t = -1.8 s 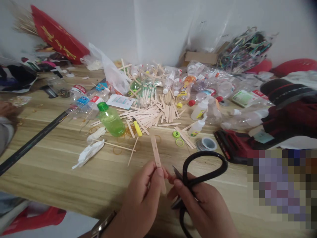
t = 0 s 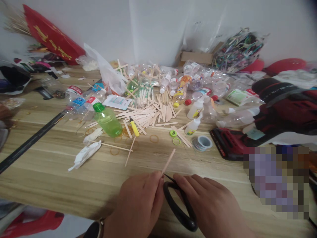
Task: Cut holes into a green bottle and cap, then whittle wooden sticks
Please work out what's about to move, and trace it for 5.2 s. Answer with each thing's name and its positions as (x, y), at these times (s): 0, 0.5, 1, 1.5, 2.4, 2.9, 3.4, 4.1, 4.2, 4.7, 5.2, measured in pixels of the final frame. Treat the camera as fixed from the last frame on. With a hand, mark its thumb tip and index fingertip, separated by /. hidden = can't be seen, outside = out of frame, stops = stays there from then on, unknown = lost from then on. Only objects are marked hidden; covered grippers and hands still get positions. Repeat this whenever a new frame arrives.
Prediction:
black-handled scissors: (179, 192) (178, 190) (182, 186) (181, 188) (184, 190) (175, 187) (171, 192) (179, 186) (178, 184) (177, 181) (165, 187)
left hand: (159, 181)/(164, 180) (159, 182)/(165, 181) (159, 183)/(164, 184) (158, 182)/(161, 194) (155, 185)/(164, 181) (151, 185)/(159, 189) (157, 185)/(163, 194) (157, 185)/(162, 172) (154, 184)/(161, 172) (154, 179)/(161, 174) (152, 181)/(161, 189)
right hand: (189, 185)/(175, 180) (191, 185)/(176, 182) (174, 183)/(176, 196) (172, 183)/(177, 192) (167, 187)/(173, 219) (185, 187)/(174, 194) (188, 193)/(175, 192) (164, 180)/(163, 205) (165, 177)/(165, 202) (162, 177)/(162, 195) (181, 183)/(169, 188)

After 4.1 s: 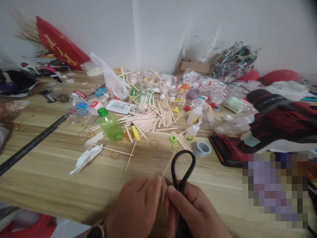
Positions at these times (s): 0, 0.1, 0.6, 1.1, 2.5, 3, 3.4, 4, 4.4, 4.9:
black-handled scissors: (179, 190) (178, 188) (177, 186) (166, 192) (174, 186) (174, 185) (178, 193) (180, 189) (178, 188) (174, 185)
left hand: (158, 189)/(162, 177) (155, 187)/(161, 176) (155, 183)/(161, 179) (153, 185)/(162, 194) (154, 183)/(159, 174) (155, 177)/(161, 171) (157, 170)/(160, 167) (161, 181)/(167, 187) (155, 180)/(165, 172) (157, 179)/(163, 170)
right hand: (165, 184)/(163, 210) (166, 181)/(165, 206) (163, 181)/(163, 201) (181, 187)/(170, 193) (159, 181)/(159, 205) (163, 178)/(158, 200) (182, 182)/(171, 180) (165, 183)/(163, 210) (163, 183)/(160, 208) (166, 174)/(161, 194)

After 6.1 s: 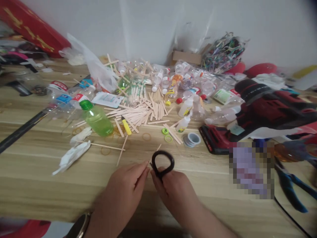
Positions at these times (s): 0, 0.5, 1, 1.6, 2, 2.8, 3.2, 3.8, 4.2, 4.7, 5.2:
black-handled scissors: (160, 174) (162, 177) (167, 179) (164, 176) (162, 175) (174, 180) (176, 169) (176, 167) (174, 170) (174, 172) (168, 182)
flat wooden craft stick: (150, 162) (149, 164) (152, 166) (151, 166) (152, 165) (150, 165) (155, 170) (154, 170) (155, 171) stops
left hand: (145, 166)/(150, 169) (146, 174)/(150, 166) (149, 177)/(153, 173) (145, 173)/(149, 179) (142, 173)/(147, 181) (147, 168)/(147, 182) (152, 171)/(151, 188) (151, 172)/(149, 189) (153, 172)/(150, 189) stops
right hand: (156, 172)/(154, 182) (150, 172)/(151, 194) (154, 175)/(155, 201) (153, 172)/(156, 188) (157, 173)/(159, 186) (162, 177)/(166, 193) (162, 171)/(164, 189) (159, 171)/(164, 192) (159, 172)/(164, 195) stops

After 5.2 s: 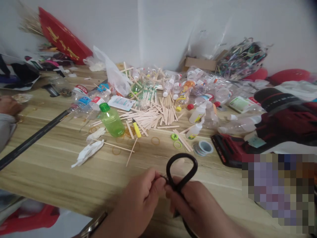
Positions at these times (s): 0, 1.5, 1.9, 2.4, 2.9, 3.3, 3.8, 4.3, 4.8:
black-handled scissors: (177, 189) (187, 178) (183, 180) (200, 191) (187, 195) (179, 197) (177, 195) (182, 189) (172, 182)
flat wooden craft stick: (165, 177) (165, 176) (163, 176) (166, 180) (164, 177) (164, 177) (164, 178) (164, 175) (164, 168)
left hand: (163, 176)/(161, 192) (162, 177)/(158, 194) (161, 178)/(160, 194) (164, 182)/(160, 199) (160, 183)/(171, 183) (161, 184)/(166, 195) (159, 191)/(164, 192) (155, 187)/(164, 181) (158, 179)/(165, 179)
right hand: (170, 179)/(175, 204) (171, 177)/(176, 204) (167, 183)/(170, 199) (185, 182)/(182, 201) (175, 191)/(172, 195) (196, 193)/(185, 195) (191, 187)/(183, 195) (166, 185)/(170, 211) (188, 178)/(180, 183)

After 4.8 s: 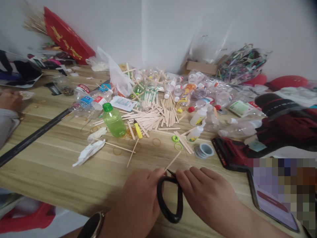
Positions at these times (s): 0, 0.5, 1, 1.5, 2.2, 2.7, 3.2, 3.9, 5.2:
black-handled scissors: (174, 184) (179, 185) (201, 196) (189, 191) (187, 189) (184, 189) (183, 187) (177, 186) (168, 177)
flat wooden craft stick: (166, 169) (167, 169) (150, 156) (166, 174) (165, 177) (169, 174) (167, 173) (165, 173) (158, 171)
left hand: (160, 181)/(167, 181) (164, 168)/(167, 192) (154, 158)/(152, 177) (164, 176)/(167, 184) (159, 181)/(165, 178) (156, 190)/(167, 178) (156, 190)/(166, 179) (154, 185)/(164, 177) (155, 176)/(162, 177)
right hand: (190, 180)/(182, 185) (186, 177)/(177, 176) (184, 188)/(185, 205) (175, 187)/(180, 200) (169, 186)/(175, 214) (178, 187)/(175, 194) (169, 184)/(173, 214) (173, 182)/(171, 199) (179, 177)/(179, 188)

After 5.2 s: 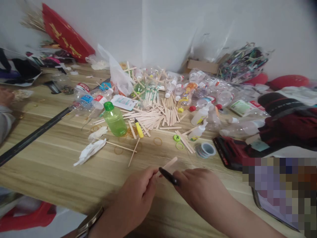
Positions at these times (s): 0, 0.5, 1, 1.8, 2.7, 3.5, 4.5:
black-handled scissors: (170, 177) (174, 191) (179, 181) (180, 183) (182, 183) (182, 186) (174, 191)
flat wooden craft stick: (160, 171) (164, 175) (163, 170) (160, 168) (163, 168) (168, 169) (167, 170)
left hand: (157, 176)/(164, 177) (157, 184)/(166, 186) (155, 181)/(164, 172) (155, 173)/(161, 172) (156, 178)/(163, 168) (164, 184)/(169, 171) (164, 178)/(170, 173)
right hand: (181, 177)/(181, 188) (187, 183)/(183, 190) (164, 178)/(165, 199) (169, 179)/(172, 201) (166, 177)/(165, 195) (169, 182)/(167, 201) (187, 182)/(176, 185)

